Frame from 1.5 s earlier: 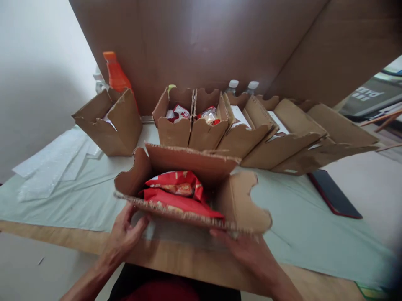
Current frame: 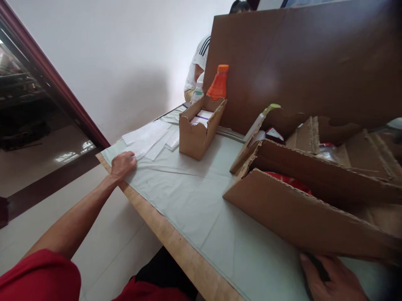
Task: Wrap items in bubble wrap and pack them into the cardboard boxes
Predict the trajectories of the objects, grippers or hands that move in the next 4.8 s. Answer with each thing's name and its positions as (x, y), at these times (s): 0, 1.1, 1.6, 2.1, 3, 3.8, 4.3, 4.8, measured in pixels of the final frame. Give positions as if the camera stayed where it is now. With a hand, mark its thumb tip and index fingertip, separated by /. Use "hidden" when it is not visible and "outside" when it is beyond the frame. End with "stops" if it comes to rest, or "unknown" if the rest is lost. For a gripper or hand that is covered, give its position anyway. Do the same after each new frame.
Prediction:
bubble wrap sheet: (133, 154) (235, 267) (291, 290) (291, 290) (218, 253) (205, 207) stops
left hand: (134, 158)/(135, 156) outside (257, 278)/(271, 270) (225, 250)/(234, 236) (196, 178)/(198, 174) (179, 231)/(185, 209) (185, 216)/(192, 203) (188, 218)/(194, 211)

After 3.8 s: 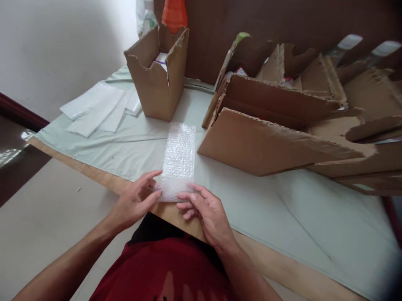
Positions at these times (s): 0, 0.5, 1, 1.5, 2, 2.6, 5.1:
cardboard box with red snack bags: (276, 130) (276, 130) (276, 130) (276, 130) (276, 130) (276, 130) (262, 135)
bubble wrap sheet: (178, 163) (180, 161) (180, 164) (180, 168) (180, 176) (179, 178) (295, 140)
left hand: (159, 192)/(161, 172) (163, 178)/(167, 164) (167, 179)/(172, 171) (168, 181)/(172, 174) (169, 189)/(176, 179) (171, 185)/(175, 174) (222, 148)/(212, 115)
right hand: (190, 190)/(185, 185) (187, 197)/(178, 191) (190, 190)/(185, 183) (189, 189)/(186, 180) (190, 190)/(185, 183) (189, 188)/(186, 180) (347, 170)/(342, 159)

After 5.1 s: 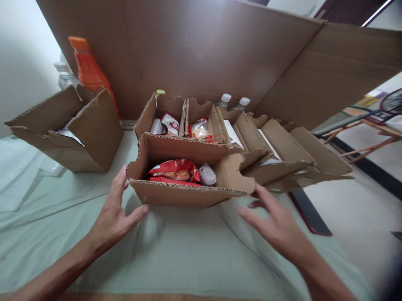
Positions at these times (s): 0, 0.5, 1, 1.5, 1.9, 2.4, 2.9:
cardboard box with red snack bags: (185, 174) (148, 251) (180, 250) (121, 196) (141, 175) (114, 166) (112, 141)
bubble wrap sheet: (207, 175) (196, 228) (218, 249) (151, 209) (154, 200) (124, 181) hidden
left hand: (149, 199)/(135, 166) (93, 290)/(92, 288) (120, 287)/(117, 231) (77, 222)/(60, 194) (125, 251)/(111, 200) (104, 213)/(104, 203) (124, 183)/(125, 181)
right hand: (238, 200)/(239, 185) (198, 278)/(197, 263) outside (166, 249)/(177, 211) (158, 232)/(162, 205) (150, 233)/(145, 201) (149, 233)/(141, 223)

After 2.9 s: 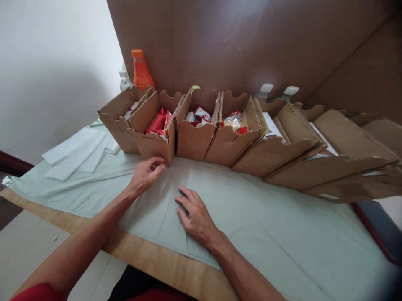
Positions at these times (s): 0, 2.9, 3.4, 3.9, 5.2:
cardboard box with purple and white packs: (122, 120) hidden (254, 181) stops
bubble wrap sheet: (74, 156) (80, 150) (82, 168) (162, 289) (206, 227)
left hand: (163, 164)/(163, 164) (85, 158)/(78, 154) (79, 168)/(84, 172) (145, 245)/(144, 251) (170, 211)/(171, 210)

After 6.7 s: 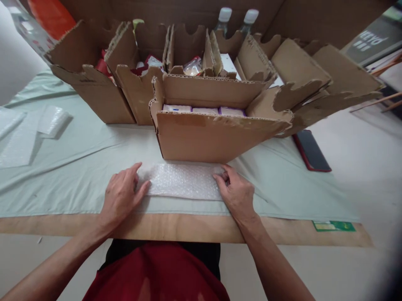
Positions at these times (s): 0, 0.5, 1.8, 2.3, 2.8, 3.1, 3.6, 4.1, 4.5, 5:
bubble wrap sheet: (183, 181) (185, 180) (179, 183) (178, 192) (183, 194) (244, 28) (213, 109) (218, 106) (220, 103) (211, 115)
left hand: (145, 180)/(143, 166) (196, 212)/(196, 185) (134, 182)/(134, 177) (150, 185)/(142, 189) (134, 190)/(132, 193) (105, 41)/(98, 61) (164, 102)/(164, 103) (189, 89)/(184, 100) (176, 83)/(176, 88) (186, 139)/(159, 109)
right hand: (218, 172)/(219, 166) (221, 172)/(223, 165) (217, 178)/(221, 179) (215, 181)/(221, 185) (232, 194)/(229, 187) (368, 61)/(378, 50) (259, 110)/(265, 110) (267, 86)/(266, 96) (307, 86)/(295, 102) (234, 144)/(258, 113)

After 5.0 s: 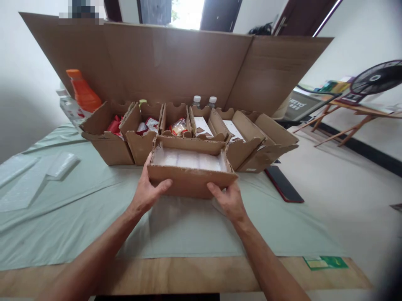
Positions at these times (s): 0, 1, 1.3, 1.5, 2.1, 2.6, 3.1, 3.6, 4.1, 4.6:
cardboard box with purple and white packs: (190, 169) (94, 130) (129, 184) (40, 212) (1, 185) (50, 145) (65, 133) (66, 137) stops
bubble wrap sheet: (190, 161) (157, 170) (136, 177) (45, 206) (10, 179) (53, 138) (70, 124) (73, 124) (73, 124) hidden
left hand: (172, 179)/(153, 155) (63, 167)/(20, 101) (117, 217)/(71, 170) (50, 249)/outside (59, 231)/outside (76, 179)/(40, 162) (102, 173)/(99, 161) (95, 174)/(95, 165) (99, 201)/(99, 189) (99, 141)/(106, 134)
right hand: (208, 182)/(223, 158) (167, 174)/(178, 142) (182, 199)/(193, 162) (110, 202)/(124, 162) (70, 156)/(82, 140) (101, 168)/(97, 164) (104, 164)/(107, 165) (101, 184)/(99, 183) (112, 231)/(112, 220) (124, 232)/(120, 224)

